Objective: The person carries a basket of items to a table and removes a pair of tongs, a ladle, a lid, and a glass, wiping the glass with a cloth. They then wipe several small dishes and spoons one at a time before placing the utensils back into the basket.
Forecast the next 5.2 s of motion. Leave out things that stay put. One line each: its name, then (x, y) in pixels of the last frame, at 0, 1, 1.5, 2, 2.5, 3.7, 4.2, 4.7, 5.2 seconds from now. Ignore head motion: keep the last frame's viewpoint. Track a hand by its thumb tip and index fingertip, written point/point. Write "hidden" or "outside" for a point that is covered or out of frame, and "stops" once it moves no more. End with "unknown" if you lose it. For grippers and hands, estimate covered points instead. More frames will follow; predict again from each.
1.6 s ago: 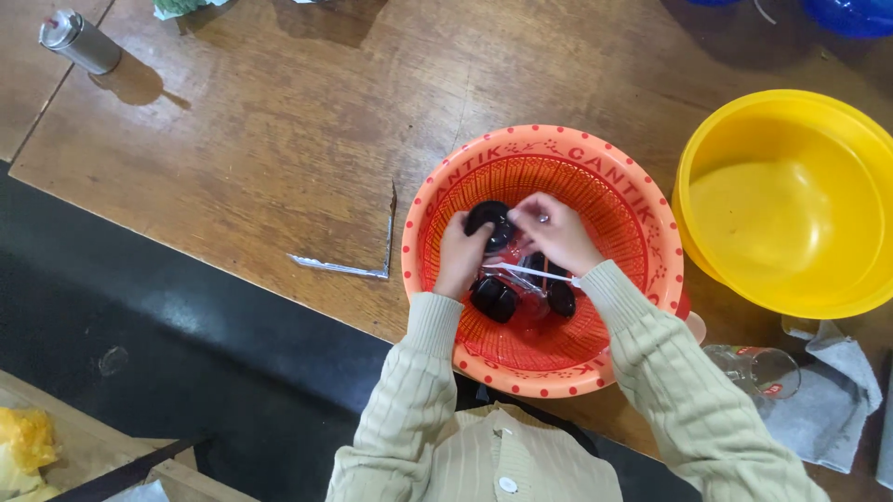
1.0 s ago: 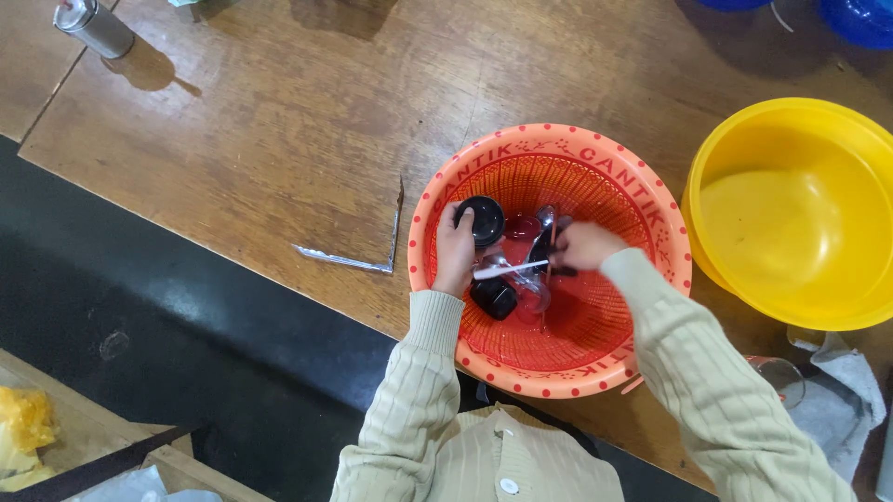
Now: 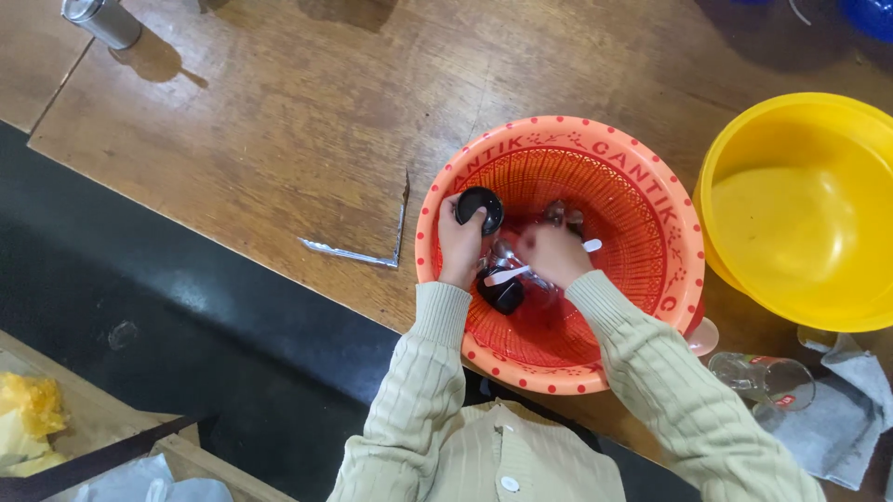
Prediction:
small round black dish: (479, 211) (508, 234) (519, 217) (512, 213) (511, 215) (595, 310) (629, 412) (641, 380) (677, 407)
black rectangular divided dish: (500, 291) (533, 226) (520, 243) (517, 239) (517, 243) (627, 286) (653, 400) (644, 355) (672, 373)
black rectangular divided dish: (568, 265) (568, 265) (560, 251) (555, 232) (554, 228) (747, 355) (777, 458) (715, 410) (720, 413)
gray cloth: (837, 416) (837, 416) (837, 416) (837, 416) (837, 416) (837, 416) (837, 416) (837, 416) outside
left hand: (482, 207)/(470, 198) (507, 229)/(508, 222) (518, 244)/(516, 234) (517, 241)/(511, 231) (516, 246)/(509, 235) (602, 306)/(612, 297) (640, 408)/(639, 400) (643, 377)/(640, 368) (674, 394)/(676, 386)
right hand: (517, 252)/(522, 249) (529, 218)/(529, 211) (563, 236)/(566, 232) (561, 226)/(561, 218) (562, 243)/(556, 227) (697, 331)/(705, 322) (726, 429)/(727, 417) (690, 408)/(695, 399) outside/(892, 395)

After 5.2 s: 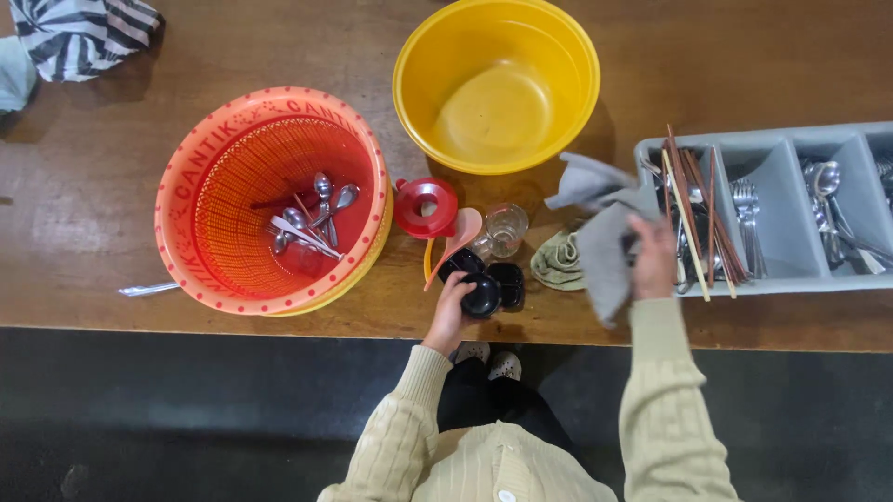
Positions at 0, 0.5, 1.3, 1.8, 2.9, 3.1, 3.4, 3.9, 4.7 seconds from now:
small round black dish: (479, 294) (491, 278) (516, 245) (484, 252) (482, 236) (517, 248) (541, 243) (582, 241) (588, 206)
small round black dish: hidden hidden hidden hidden (568, 252) (562, 234) (557, 228) (585, 228) (600, 218)
gray cloth: (608, 230) (529, 269) (537, 308) (517, 271) (553, 285) (547, 282) (564, 273) (600, 283) (588, 269)
left hand: (470, 284)/(473, 278) (523, 250)/(533, 258) (533, 248)/(523, 239) (497, 265)/(493, 246) (495, 241)/(499, 224) (529, 259)/(540, 247) (539, 243)/(542, 228) (573, 244)/(568, 238) (576, 209)/(576, 207)
right hand: (635, 220)/(635, 214) (525, 283)/(534, 248) (544, 269)/(550, 254) (515, 270)/(529, 247) (572, 259)/(582, 250) (569, 246)/(582, 244) (567, 253)/(574, 222) (594, 224)/(613, 223) (600, 237)/(591, 233)

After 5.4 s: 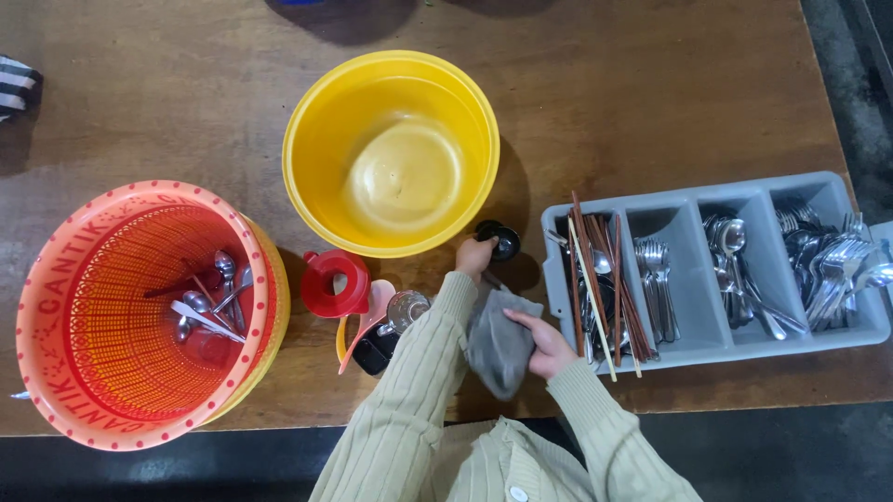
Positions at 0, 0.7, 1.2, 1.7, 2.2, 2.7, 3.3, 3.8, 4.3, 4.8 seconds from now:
small round black dish: (501, 243) (479, 237) stops
small round black dish: (499, 270) (473, 274) (453, 269) (465, 268) (480, 270) (480, 262) (469, 272) (456, 257) (443, 264) (459, 267)
gray cloth: (500, 342) (493, 287) (506, 280) (508, 291) (517, 324) (501, 299) (490, 351) (498, 307) (498, 307) (475, 293)
left hand: (496, 237)/(489, 243) (479, 287)/(478, 264) (467, 263)/(459, 251) (498, 279)/(473, 251) (483, 274)/(485, 246) (478, 267)/(474, 242) (464, 279)/(463, 249) (469, 255)/(454, 240) (415, 251)/(442, 252) (456, 261)/(481, 265)
right hand: (511, 312)/(502, 310) (493, 296)/(506, 272) (522, 261)/(525, 257) (518, 279)/(538, 252) (510, 293)/(516, 245) (507, 273)/(509, 258) (493, 303)/(493, 299) (511, 271)/(513, 277) (516, 278)/(522, 269) (488, 305)/(477, 270)

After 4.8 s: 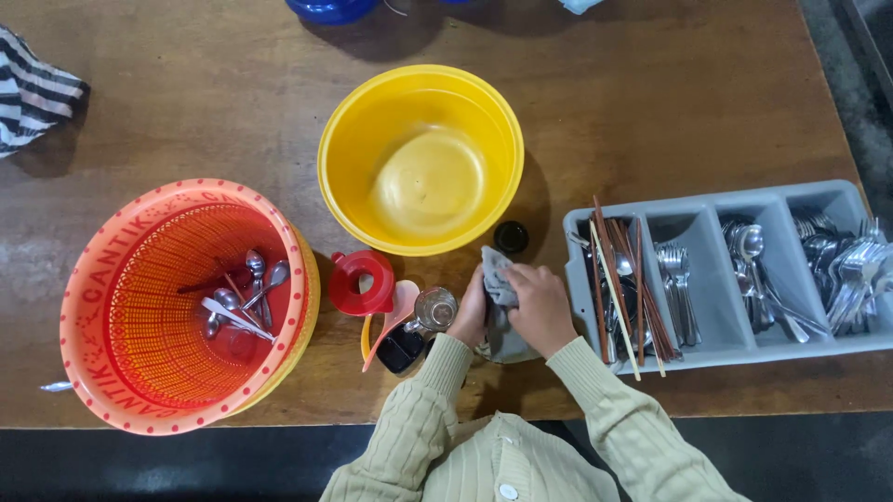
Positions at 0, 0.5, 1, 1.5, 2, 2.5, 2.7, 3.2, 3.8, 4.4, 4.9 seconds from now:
small round black dish: (482, 270) (498, 274) (493, 270) (500, 278) (502, 283) (504, 300) (506, 292) (512, 266) (513, 273) (504, 240) (514, 237)
gray cloth: (502, 293) (509, 312) (548, 311) (517, 279) (535, 306) (510, 277) (518, 266) (525, 278) (520, 318) (518, 333) (512, 342)
left hand: (479, 265)/(503, 269) (488, 258)/(505, 269) (475, 245)/(500, 249) (509, 265)/(517, 269) (483, 248)/(502, 260) (485, 249)/(508, 275) (486, 247)/(505, 267) (482, 245)/(514, 254) (485, 246)/(512, 253) (500, 242)/(502, 267) (457, 349)/(457, 349)
right hand: (515, 304)/(504, 270) (524, 324)/(500, 298) (553, 270)/(560, 256) (509, 294)/(516, 274) (544, 285)/(545, 270) (513, 293)/(508, 268) (522, 282)/(530, 263) (510, 280)/(515, 270) (521, 287)/(516, 292) (528, 295)/(521, 301) (533, 308)/(520, 309)

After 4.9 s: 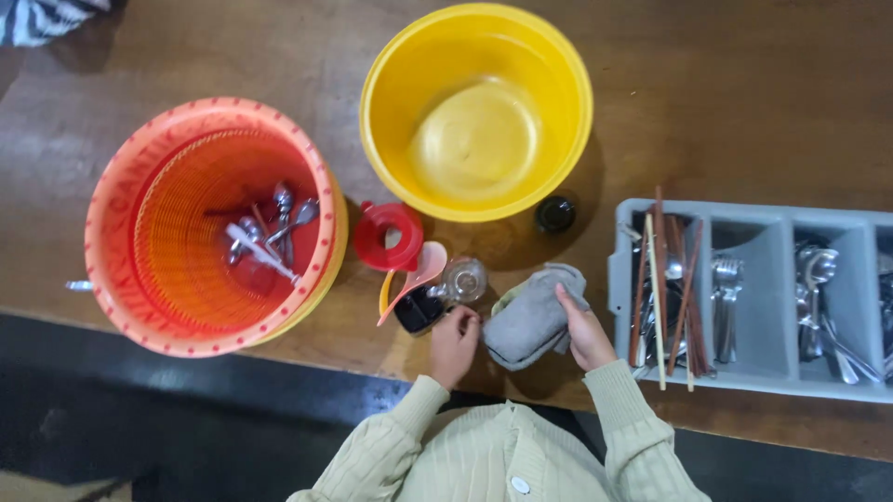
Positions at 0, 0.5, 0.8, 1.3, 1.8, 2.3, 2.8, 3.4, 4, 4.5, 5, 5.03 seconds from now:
black rectangular divided dish: (460, 332) (460, 332) (451, 343) (484, 340) (533, 335) (546, 310) (544, 311) (509, 341) (509, 311) (534, 284) (548, 263) (563, 259)
gray cloth: (532, 318) (499, 326) (500, 328) (507, 313) (537, 276) (627, 246) (569, 260) (552, 265) (558, 267) (566, 257) (581, 242) (595, 238)
left hand: (474, 317)/(475, 316) (464, 331)/(451, 325) (473, 329)/(464, 318) (494, 278)/(518, 289) (524, 250)/(549, 252) (527, 244)/(544, 241) (546, 259)/(534, 228) (529, 270)/(527, 264) (512, 254)/(512, 256) (518, 240)/(517, 242) (549, 258)/(550, 243) (549, 258)/(548, 241)
right hand: (561, 287)/(545, 285) (503, 316)/(513, 293) (502, 314)/(521, 292) (508, 350)/(519, 301) (533, 300)/(537, 270) (624, 250)/(639, 230) (558, 274)/(562, 251) (548, 291)/(557, 254) (543, 275)/(552, 259) (548, 262)/(563, 246) (564, 266)/(588, 236) (566, 263)/(588, 236)

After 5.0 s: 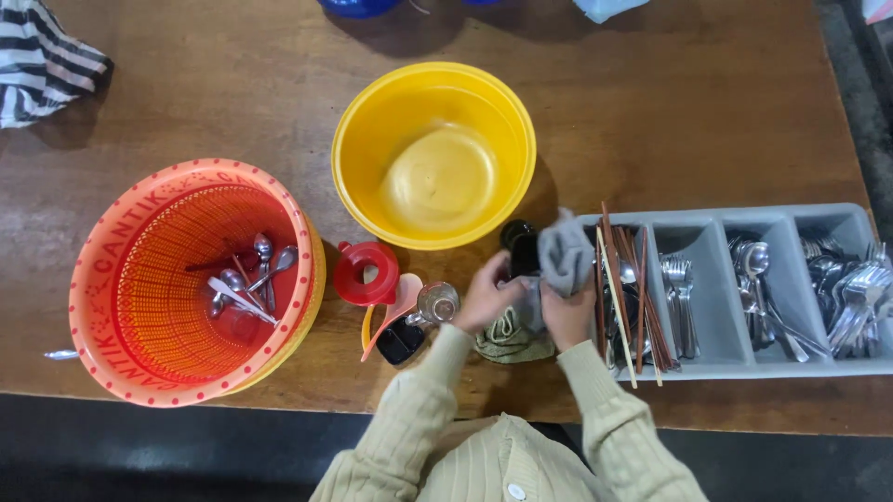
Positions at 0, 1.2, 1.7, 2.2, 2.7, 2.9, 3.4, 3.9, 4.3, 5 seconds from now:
black rectangular divided dish: (523, 255) (500, 288) (505, 304) (498, 272) (504, 315) (514, 291) (500, 286) (487, 281) (497, 276) (513, 286)
gray cloth: (561, 258) (541, 265) (525, 287) (543, 271) (540, 307) (557, 287) (531, 311) (579, 288) (514, 311) (537, 357)
left hand: (522, 280)/(519, 265) (496, 286)/(505, 268) (497, 295)/(504, 271) (497, 267)/(490, 258) (520, 291)/(532, 270) (525, 284)/(530, 262) (517, 283)/(535, 269) (479, 277)/(485, 251) (484, 262)/(497, 261) (488, 262)/(500, 274)
right hand: (537, 283)/(554, 258) (526, 277)/(553, 251) (538, 302)/(538, 262) (538, 299)/(538, 268) (533, 303)/(537, 287) (538, 302)/(539, 281) (520, 315)/(535, 296) (567, 297)/(601, 278) (499, 319)/(509, 303) (542, 337)/(536, 334)

